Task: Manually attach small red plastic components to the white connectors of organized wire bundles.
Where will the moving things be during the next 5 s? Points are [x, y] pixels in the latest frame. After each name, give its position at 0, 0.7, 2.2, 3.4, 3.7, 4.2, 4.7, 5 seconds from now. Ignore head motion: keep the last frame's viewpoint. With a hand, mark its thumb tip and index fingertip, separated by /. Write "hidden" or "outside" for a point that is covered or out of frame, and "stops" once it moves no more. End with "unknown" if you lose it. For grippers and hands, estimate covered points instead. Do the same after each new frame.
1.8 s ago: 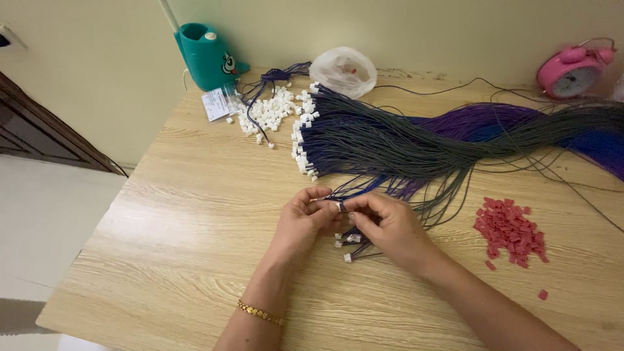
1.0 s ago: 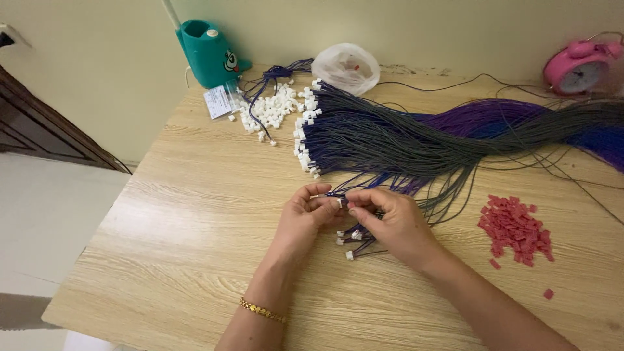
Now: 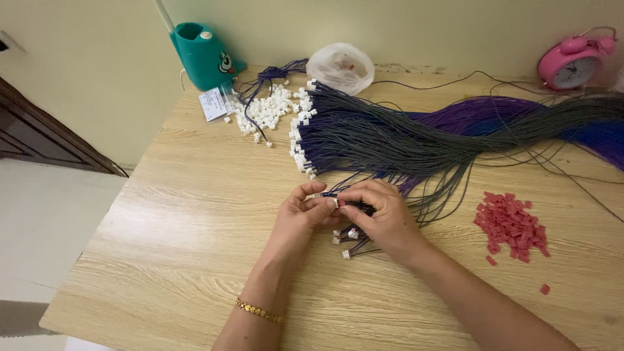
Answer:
small red plastic clip: [545, 289] [545, 289] [545, 289] [342, 193] [342, 194] [339, 199] hidden hidden
left hand: [330, 201]/[324, 186] [331, 203]/[326, 187] [322, 191]/[314, 179] [326, 192]/[324, 186] [328, 195]/[321, 181] [330, 199]/[325, 184] [341, 210]/[337, 191] [319, 199]/[317, 182]
right hand: [342, 210]/[341, 200] [342, 212]/[336, 200] [577, 298]/[573, 288] [346, 197]/[343, 186] [343, 199]/[343, 186] [340, 206]/[338, 194] [343, 214]/[342, 211] [354, 200]/[349, 194]

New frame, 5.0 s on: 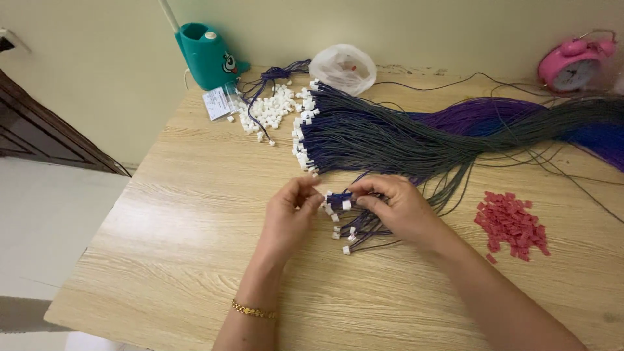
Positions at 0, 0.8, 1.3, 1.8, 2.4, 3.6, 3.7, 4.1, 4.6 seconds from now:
small bunch of wires with white connectors: [341, 200] [355, 197] [370, 199] [365, 198] [348, 205] [348, 208] [347, 207] [352, 198] [351, 202]
small red plastic clip: [491, 258] [491, 258] hidden hidden hidden hidden hidden [343, 207] [351, 206]
left hand: [322, 199]/[320, 182] [335, 197]/[336, 191] [349, 207]/[358, 201] [339, 203]/[348, 197] [340, 206]/[337, 190] [336, 204]/[339, 192] [333, 202]/[335, 191] [333, 201]/[334, 190] [339, 204]/[338, 191]
right hand: [356, 200]/[352, 194] [500, 246]/[498, 240] [493, 258]/[503, 259] [414, 234]/[415, 226] [347, 212]/[344, 205] [346, 215]/[343, 204] [345, 219]/[340, 207] [351, 215]/[344, 204] [354, 213]/[352, 203]

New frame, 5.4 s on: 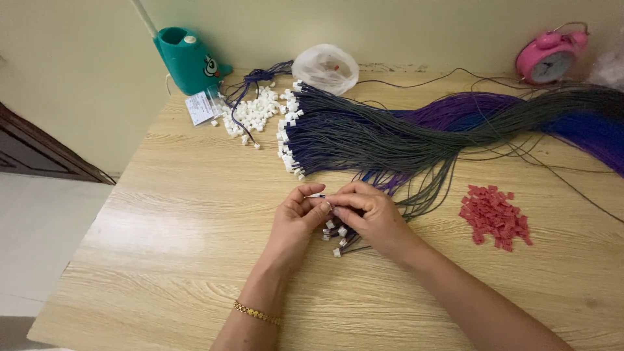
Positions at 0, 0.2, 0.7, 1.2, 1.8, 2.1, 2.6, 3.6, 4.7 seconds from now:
small bunch of wires with white connectors: [333, 199] [334, 198] [332, 200] [329, 198] [333, 195] [340, 192] [347, 188] [343, 194] [332, 201]
bunch of wires with red-clipped connectors: [347, 237] [347, 237] [347, 237] [347, 237] [339, 230] [342, 230] [394, 249] [362, 244] [362, 244]
left hand: [326, 204]/[323, 188] [329, 206]/[326, 188] [308, 199]/[305, 183] [316, 208]/[309, 191] [312, 201]/[309, 197] [321, 201]/[321, 197] [323, 187]/[324, 182] [323, 199]/[326, 193] [312, 196]/[308, 185]
right hand: [336, 213]/[327, 202] [340, 211]/[332, 207] [343, 219]/[339, 213] [354, 216]/[350, 212] [325, 239]/[327, 212] [331, 236]/[335, 221] [389, 259]/[391, 241] [453, 200]/[460, 198] [323, 207]/[324, 194]

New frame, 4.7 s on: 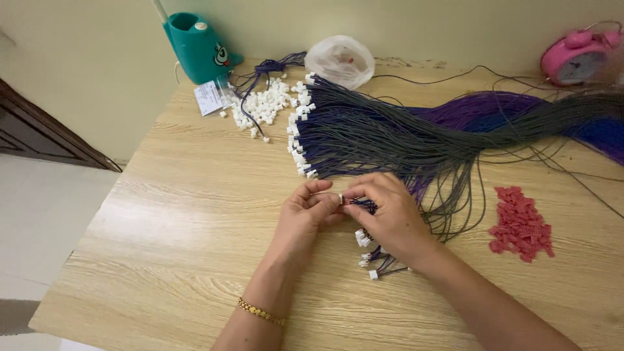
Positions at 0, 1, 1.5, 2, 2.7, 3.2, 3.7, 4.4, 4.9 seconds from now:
small bunch of wires with white connectors: [355, 203] [356, 207] [357, 213] [358, 211] [380, 209] [371, 206] [380, 208] [372, 208] [374, 206]
left hand: [334, 196]/[330, 185] [339, 202]/[334, 187] [336, 204]/[333, 186] [348, 222]/[348, 207] [360, 216]/[367, 209] [351, 212]/[361, 205] [359, 218]/[364, 210] [353, 219]/[360, 214] [353, 217]/[362, 210]
right hand: [347, 209]/[348, 195] [353, 210]/[349, 203] [356, 218]/[356, 211] [360, 234]/[368, 232] [508, 250]/[506, 242] [514, 240]/[513, 235] [488, 225]/[492, 218] [510, 216]/[510, 211] [490, 221]/[494, 220]

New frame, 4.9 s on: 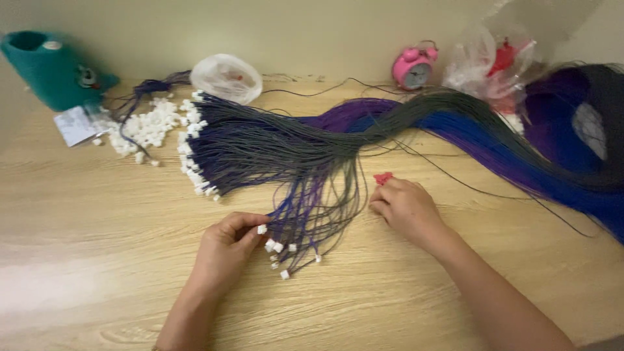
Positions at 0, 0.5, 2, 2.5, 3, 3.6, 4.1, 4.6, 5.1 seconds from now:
small bunch of wires with white connectors: [277, 214] [276, 224] [268, 222] [271, 223] [270, 222] [275, 227] [260, 228] stops
small red plastic clip: hidden [273, 211] [263, 222] [262, 223] [260, 220] hidden hidden hidden hidden
left hand: [259, 229]/[267, 220] [269, 236]/[271, 230] [253, 222]/[244, 212] [251, 222]/[245, 211] [250, 220]/[242, 209] [264, 234]/[259, 215] [233, 230]/[235, 222] [240, 238]/[238, 228] [240, 234]/[242, 218]
right hand: [373, 204]/[376, 203] [276, 205]/[268, 204] [265, 231]/[257, 216] [264, 230]/[261, 222] [262, 228]/[257, 217] [268, 235]/[268, 231] [261, 242]/[255, 223] [255, 242]/[254, 224] [285, 231]/[280, 227]

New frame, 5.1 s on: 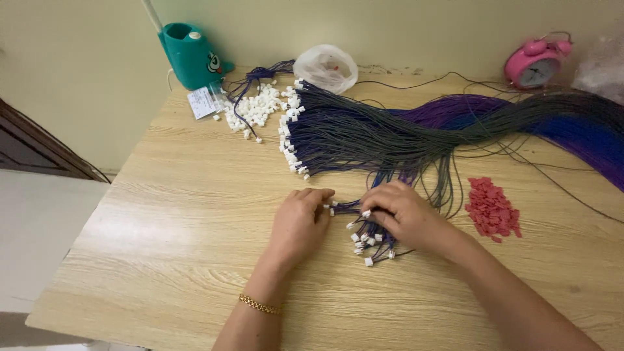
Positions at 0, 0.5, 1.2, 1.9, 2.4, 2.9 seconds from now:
small bunch of wires with white connectors: [344, 208] [355, 202] [345, 194] [354, 203] [352, 205] [343, 211]
left hand: [327, 209]/[331, 195] [342, 202]/[340, 196] [340, 189]/[340, 182] [345, 199]/[344, 198] [345, 201]/[351, 190] [343, 207]/[347, 202]
right hand: [369, 216]/[364, 211] [380, 211]/[370, 215] [501, 246]/[511, 242] [495, 236]/[509, 230] [358, 177]/[353, 174] [350, 199]/[347, 197]

